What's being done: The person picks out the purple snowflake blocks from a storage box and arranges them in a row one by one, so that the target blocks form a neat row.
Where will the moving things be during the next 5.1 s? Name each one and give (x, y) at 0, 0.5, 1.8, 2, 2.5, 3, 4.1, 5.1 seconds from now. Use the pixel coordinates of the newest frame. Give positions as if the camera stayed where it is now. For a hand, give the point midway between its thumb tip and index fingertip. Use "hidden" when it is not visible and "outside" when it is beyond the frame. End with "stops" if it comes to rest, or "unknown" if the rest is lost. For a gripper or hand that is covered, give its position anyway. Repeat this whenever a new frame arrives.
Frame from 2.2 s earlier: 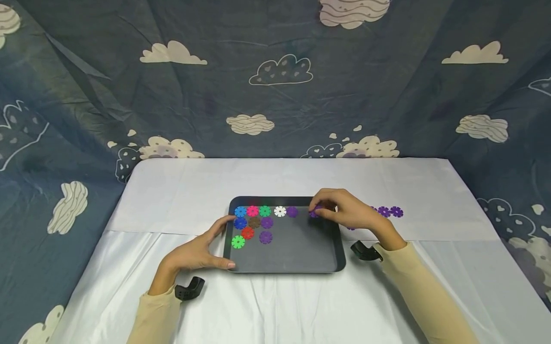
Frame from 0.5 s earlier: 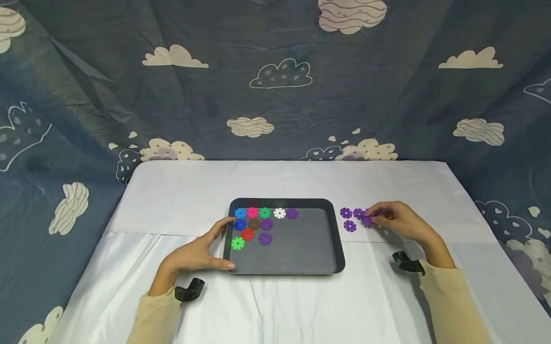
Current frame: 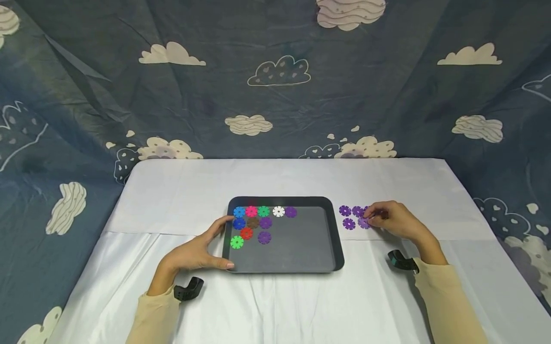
purple snowflake block: (291, 211) (291, 211) (291, 211) (291, 211) (290, 211) (296, 220) stops
right hand: (373, 219) (372, 221) (333, 208) (318, 210) (298, 215) (302, 222) (303, 224) (306, 220)

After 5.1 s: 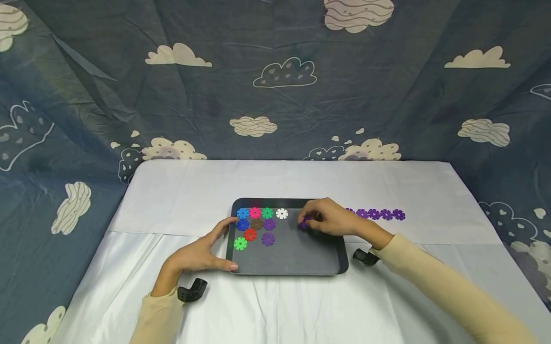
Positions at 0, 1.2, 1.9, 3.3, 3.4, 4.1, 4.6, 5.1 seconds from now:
purple snowflake block: (304, 222) (350, 210) (374, 213) (381, 228) stops
right hand: (310, 223) (353, 210) (377, 211) (387, 225) (386, 225) (387, 223) (383, 218) (368, 208)

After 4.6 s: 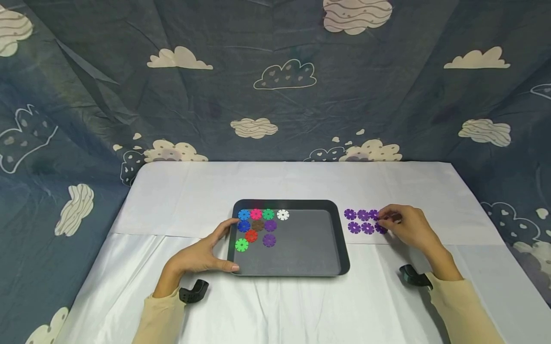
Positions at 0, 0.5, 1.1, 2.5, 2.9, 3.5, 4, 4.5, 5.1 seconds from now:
right hand: (384, 219) (368, 209) (343, 201) (282, 234) (279, 238) stops

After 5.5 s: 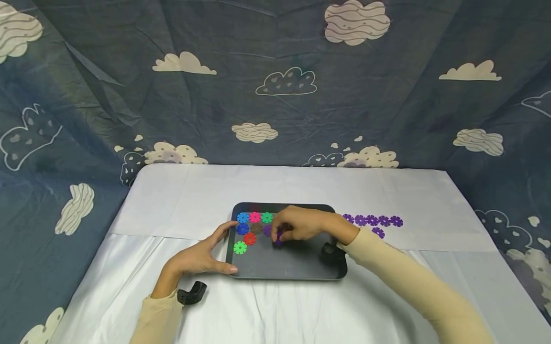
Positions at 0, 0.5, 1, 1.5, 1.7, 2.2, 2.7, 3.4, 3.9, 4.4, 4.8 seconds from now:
purple snowflake block: (279, 238) (292, 231) (318, 221) (344, 220) (356, 221) (385, 224) (393, 229) (392, 233) stops
right hand: (284, 239) (298, 232) (322, 224) (350, 220) (361, 221) (390, 223) (399, 226) (398, 231) (399, 231) (399, 230) (386, 221)

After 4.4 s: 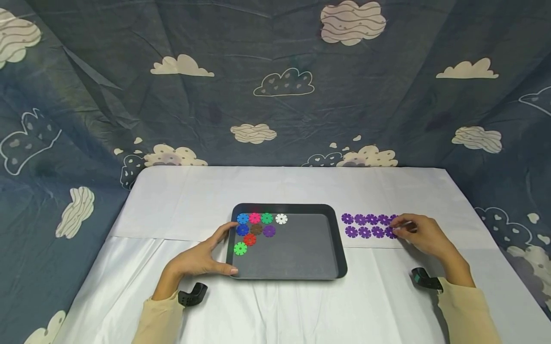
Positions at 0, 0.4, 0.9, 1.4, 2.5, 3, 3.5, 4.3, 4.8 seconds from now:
purple snowflake block: (269, 230) (269, 230) (269, 230) (269, 230) (268, 231) (268, 231) (271, 232) (274, 228) (289, 226)
right hand: (398, 229) (385, 220) (349, 207) (314, 208) (278, 230) (277, 232) (279, 235) (282, 232) (296, 226)

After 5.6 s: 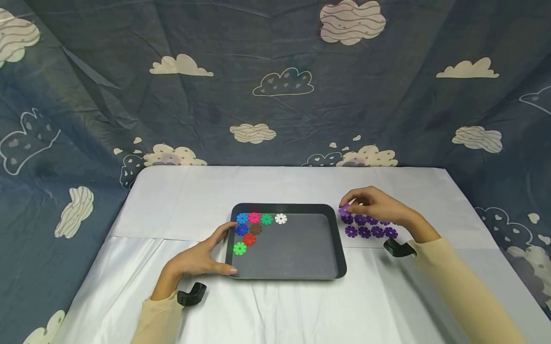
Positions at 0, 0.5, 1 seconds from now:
purple snowflake block: (344, 210) (394, 217) (406, 228)
right hand: (350, 208) (397, 213) (410, 225)

